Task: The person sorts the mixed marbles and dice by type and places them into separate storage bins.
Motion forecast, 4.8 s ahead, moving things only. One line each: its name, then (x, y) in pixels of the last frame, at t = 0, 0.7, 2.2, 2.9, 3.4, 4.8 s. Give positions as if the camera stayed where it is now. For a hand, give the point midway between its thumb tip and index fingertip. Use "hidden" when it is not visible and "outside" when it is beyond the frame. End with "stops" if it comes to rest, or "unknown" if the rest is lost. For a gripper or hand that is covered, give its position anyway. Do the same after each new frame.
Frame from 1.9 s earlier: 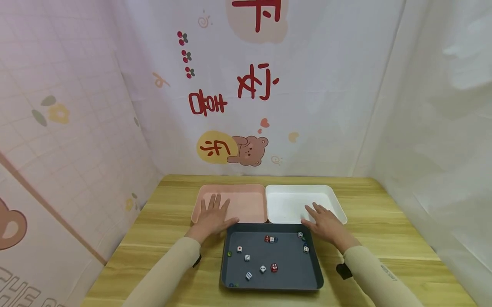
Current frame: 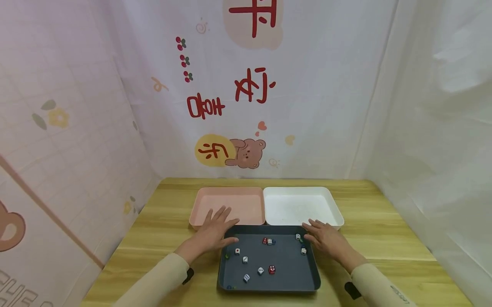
white die: (237, 251) (237, 251) (238, 249) (241, 231) (236, 211) (241, 207)
left hand: (238, 232) (236, 250) (238, 252) (240, 235) (236, 215) (240, 208)

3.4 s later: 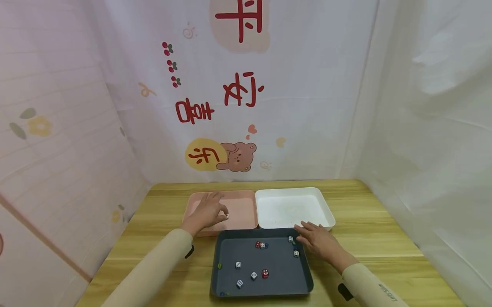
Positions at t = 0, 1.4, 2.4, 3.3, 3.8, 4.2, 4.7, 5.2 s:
left hand: (227, 220) (232, 212) (250, 223) (240, 255) (239, 264) stops

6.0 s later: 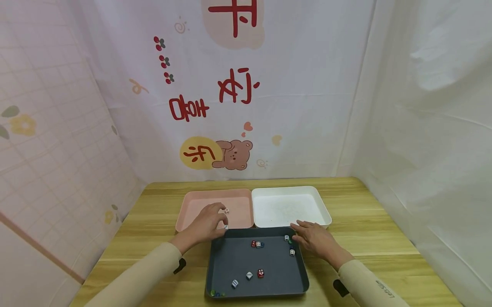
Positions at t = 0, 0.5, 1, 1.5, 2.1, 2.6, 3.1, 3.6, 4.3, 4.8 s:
white die: (226, 227) (219, 213) (217, 207) (220, 206) (234, 218) stops
left hand: (226, 230) (218, 217) (217, 210) (220, 209) (222, 207) (226, 209) (233, 212) (240, 220) (252, 236) (254, 243)

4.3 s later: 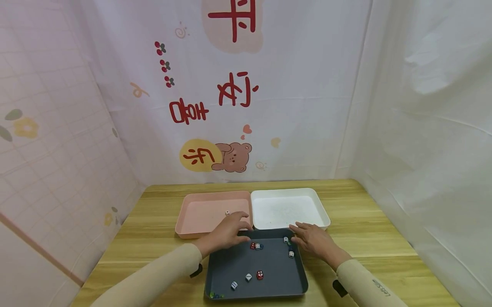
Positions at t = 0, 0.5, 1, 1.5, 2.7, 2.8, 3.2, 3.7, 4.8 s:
red die: (253, 246) (253, 246) (253, 246) (253, 245) (244, 228) (243, 227) (238, 221) (230, 215) hidden
left hand: (251, 238) (253, 244) (254, 247) (254, 247) (245, 230) (243, 228) (239, 224) (230, 219) (218, 213)

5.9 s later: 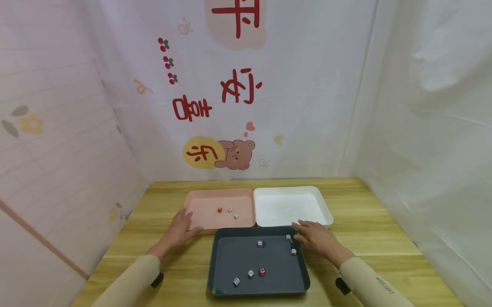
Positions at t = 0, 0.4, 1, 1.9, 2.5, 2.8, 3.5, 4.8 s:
green glass marble: (225, 293) (225, 293) (225, 293) (225, 293) (225, 293) (225, 293) (225, 290) (231, 263)
right hand: (295, 233) (295, 232) (290, 227) (243, 252) (231, 271) (225, 278) (225, 292) (232, 266)

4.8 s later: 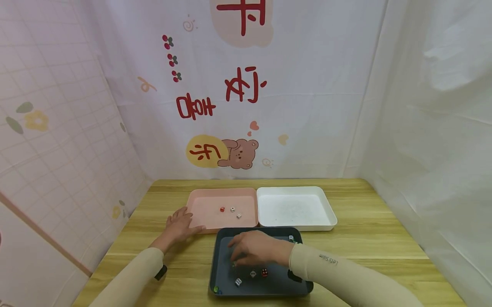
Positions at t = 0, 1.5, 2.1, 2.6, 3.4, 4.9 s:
green glass marble: (233, 264) (289, 207) (260, 202) stops
right hand: (234, 266) (292, 209) (292, 206) (290, 207) (271, 207) (223, 267)

